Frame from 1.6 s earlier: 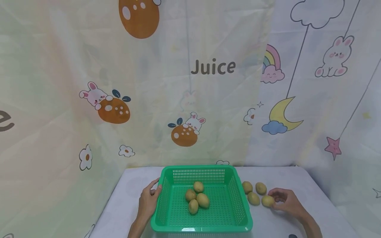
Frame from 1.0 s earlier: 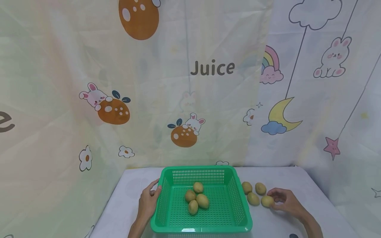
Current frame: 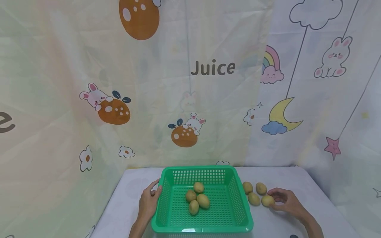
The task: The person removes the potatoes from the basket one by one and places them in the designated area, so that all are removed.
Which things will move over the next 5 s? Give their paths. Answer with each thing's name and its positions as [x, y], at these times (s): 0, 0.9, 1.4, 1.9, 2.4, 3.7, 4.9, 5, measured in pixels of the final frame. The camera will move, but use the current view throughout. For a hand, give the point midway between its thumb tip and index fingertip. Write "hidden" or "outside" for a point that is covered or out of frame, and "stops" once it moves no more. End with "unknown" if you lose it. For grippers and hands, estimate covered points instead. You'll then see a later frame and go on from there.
right hand: [270, 201] [273, 192] [270, 183] [260, 178] [252, 175] [226, 170] [205, 181] [205, 182]

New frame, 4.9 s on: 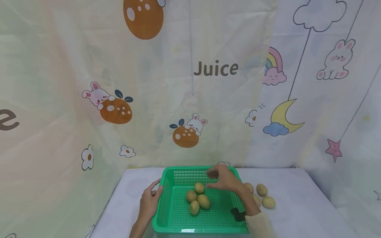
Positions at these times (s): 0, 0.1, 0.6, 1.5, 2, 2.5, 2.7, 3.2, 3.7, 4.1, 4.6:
large oval yellow potato: [204, 202] [204, 202] [204, 202] [204, 201] [204, 201] [204, 201] [205, 200] [204, 192] [211, 188] [218, 188] [234, 187]
right hand: [207, 182] [207, 183] [208, 192] [209, 204] [208, 203] [210, 202] [209, 202] [205, 194] [211, 190] [218, 190] [233, 188]

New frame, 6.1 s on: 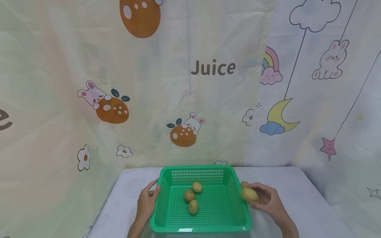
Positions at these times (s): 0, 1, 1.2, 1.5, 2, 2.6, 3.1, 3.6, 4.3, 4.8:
large oval yellow potato: [249, 196] [256, 202] [257, 204] [257, 208] [257, 212] stops
right hand: [251, 195] [259, 201] [258, 203] [259, 207] [259, 212] stops

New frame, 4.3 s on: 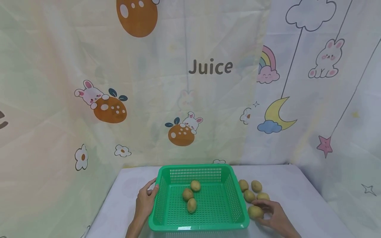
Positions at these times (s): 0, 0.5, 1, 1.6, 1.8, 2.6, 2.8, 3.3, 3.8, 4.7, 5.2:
right hand: [255, 212] [255, 211] [254, 209] [255, 210] [256, 211] [257, 213] [256, 213] [257, 204] [251, 192] [222, 183] [214, 182]

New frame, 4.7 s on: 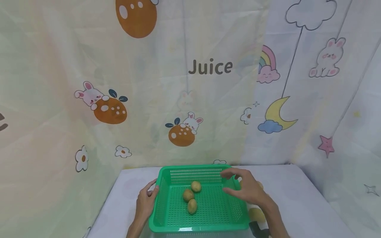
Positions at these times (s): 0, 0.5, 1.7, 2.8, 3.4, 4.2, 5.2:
right hand: [223, 183] [214, 182] [199, 178] [196, 183] [196, 186] [199, 184] [202, 187]

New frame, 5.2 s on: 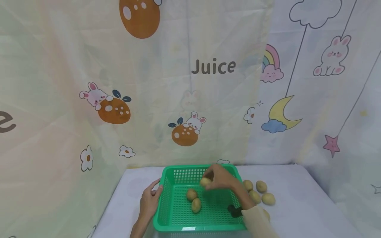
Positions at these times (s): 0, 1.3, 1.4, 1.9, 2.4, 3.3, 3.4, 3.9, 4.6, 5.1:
small yellow potato: [206, 182] [229, 178] [232, 179] [245, 182] [257, 188] [272, 200] [274, 201] [278, 209] [278, 214] [278, 215]
right hand: [205, 187] [230, 181] [232, 181] [246, 184] [258, 190] [273, 203] [275, 205] [279, 212] [280, 218] [279, 217]

